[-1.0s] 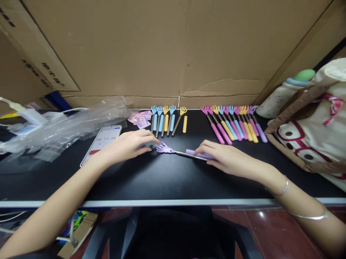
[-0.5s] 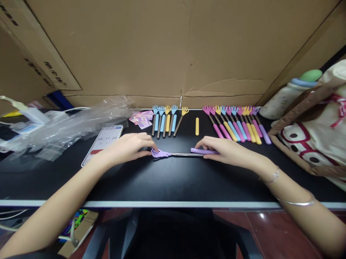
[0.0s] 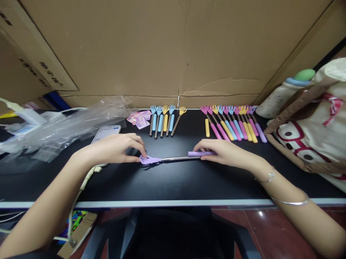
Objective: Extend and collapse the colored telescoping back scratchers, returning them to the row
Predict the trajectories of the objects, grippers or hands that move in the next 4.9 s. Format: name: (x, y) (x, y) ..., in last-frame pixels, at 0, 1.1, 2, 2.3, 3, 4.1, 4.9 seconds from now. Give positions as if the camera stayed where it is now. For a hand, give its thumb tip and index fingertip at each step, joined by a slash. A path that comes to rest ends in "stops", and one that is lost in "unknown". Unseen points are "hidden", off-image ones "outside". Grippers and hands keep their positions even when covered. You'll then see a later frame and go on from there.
purple claw back scratcher with metal shaft: (169, 159) (164, 160) (160, 147) (164, 143) stops
purple handle grip: (202, 153) (205, 142) (205, 145) stops
left hand: (141, 159)/(145, 159) (158, 159)/(163, 159) (157, 147)/(159, 146) (161, 143)/(166, 142) (159, 141)/(162, 139) stops
right hand: (201, 157)/(196, 154) (202, 146)/(197, 143) (204, 147)/(202, 146) (203, 146)/(199, 143) (204, 146)/(200, 142) (204, 147)/(199, 144) (203, 147)/(198, 145)

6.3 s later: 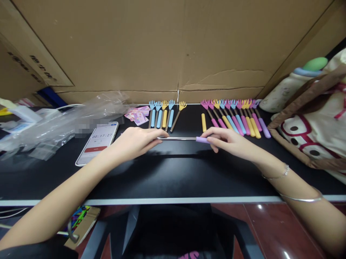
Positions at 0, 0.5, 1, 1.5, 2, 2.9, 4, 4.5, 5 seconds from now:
left hand: (161, 139)/(165, 136) (160, 141)/(163, 139) (161, 147)/(164, 151) (159, 141)/(166, 138) (161, 141)/(168, 137) (159, 136)/(164, 133) (160, 135)/(163, 132) (159, 137)/(162, 134) (156, 138)/(159, 135)
right hand: (204, 139)/(201, 140) (203, 143)/(200, 140) (203, 144)/(201, 140) (204, 143)/(199, 141) (204, 143)/(199, 143) (211, 142)/(208, 139) (210, 137)/(208, 135) (209, 140)/(206, 138) (209, 139)/(205, 138)

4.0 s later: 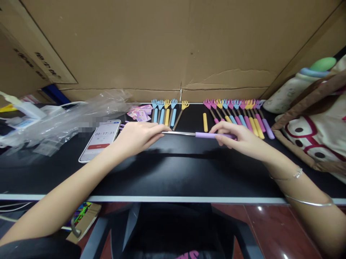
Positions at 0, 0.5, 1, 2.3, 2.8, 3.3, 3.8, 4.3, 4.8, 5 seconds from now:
purple claw back scratcher with metal shaft: (164, 132) (164, 134) (164, 135) (164, 139) (163, 140) (164, 139) (165, 139) (165, 139) (165, 137) (166, 136)
purple handle grip: (213, 135) (211, 138) (210, 138) (208, 142) (208, 142) (209, 141) (209, 143) (209, 143) (210, 139) (211, 137)
left hand: (162, 134)/(166, 131) (161, 135)/(164, 133) (158, 137)/(162, 134) (158, 139)/(162, 138) (159, 141)/(161, 140) (161, 140)/(163, 138) (162, 139)/(163, 138) (163, 141)/(162, 139) (163, 137)/(163, 137) (164, 137)/(164, 139)
right hand: (213, 137)/(211, 135) (212, 140)/(208, 138) (211, 139)/(208, 137) (211, 144)/(207, 143) (210, 144)/(207, 143) (210, 143)/(208, 144) (210, 143)/(213, 149) (208, 143)/(211, 148) (210, 140)/(209, 141) (211, 139)/(210, 138)

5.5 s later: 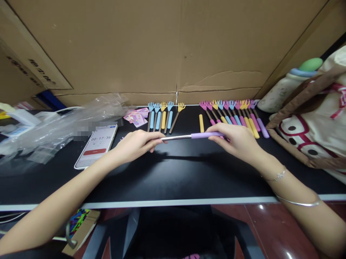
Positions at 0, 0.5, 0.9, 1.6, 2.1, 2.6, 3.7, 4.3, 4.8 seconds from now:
purple handle grip: (207, 135) (208, 140) (209, 134) (209, 137) (208, 133) (208, 133) (204, 142) (203, 140) (203, 138)
left hand: (162, 140)/(164, 141) (161, 138)/(165, 135) (162, 137)/(164, 135) (161, 137)/(164, 134) (160, 136)/(161, 134) (160, 137)/(161, 135) (159, 137)/(161, 134) (161, 138)/(161, 135) (160, 138)/(159, 136)
right hand: (209, 136)/(207, 134) (208, 139)/(206, 144) (208, 136)/(207, 136) (210, 134)/(208, 136) (210, 133)/(210, 133) (210, 134)/(209, 134) (205, 138)/(209, 147) (205, 140)/(205, 144) (204, 142)/(203, 139)

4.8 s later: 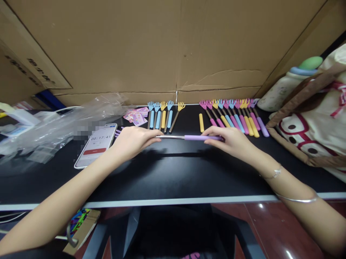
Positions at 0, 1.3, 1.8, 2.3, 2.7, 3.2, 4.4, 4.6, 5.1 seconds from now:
left hand: (160, 137)/(159, 135) (161, 138)/(160, 137) (160, 134)/(162, 131) (162, 137)/(163, 135) (162, 139)/(163, 136) (162, 140)/(163, 138) (157, 144)/(155, 143) stops

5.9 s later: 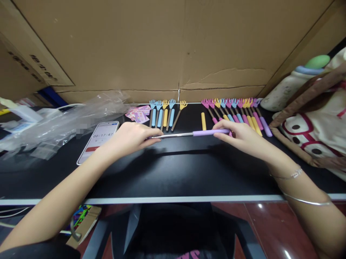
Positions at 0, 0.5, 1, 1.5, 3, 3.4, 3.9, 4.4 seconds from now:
right hand: (212, 135)/(213, 134) (215, 137)/(215, 143) (213, 134)/(213, 136) (217, 132)/(213, 134) (215, 128)/(211, 132) (214, 128)/(210, 132) (217, 124)/(214, 126) (214, 127)/(209, 131)

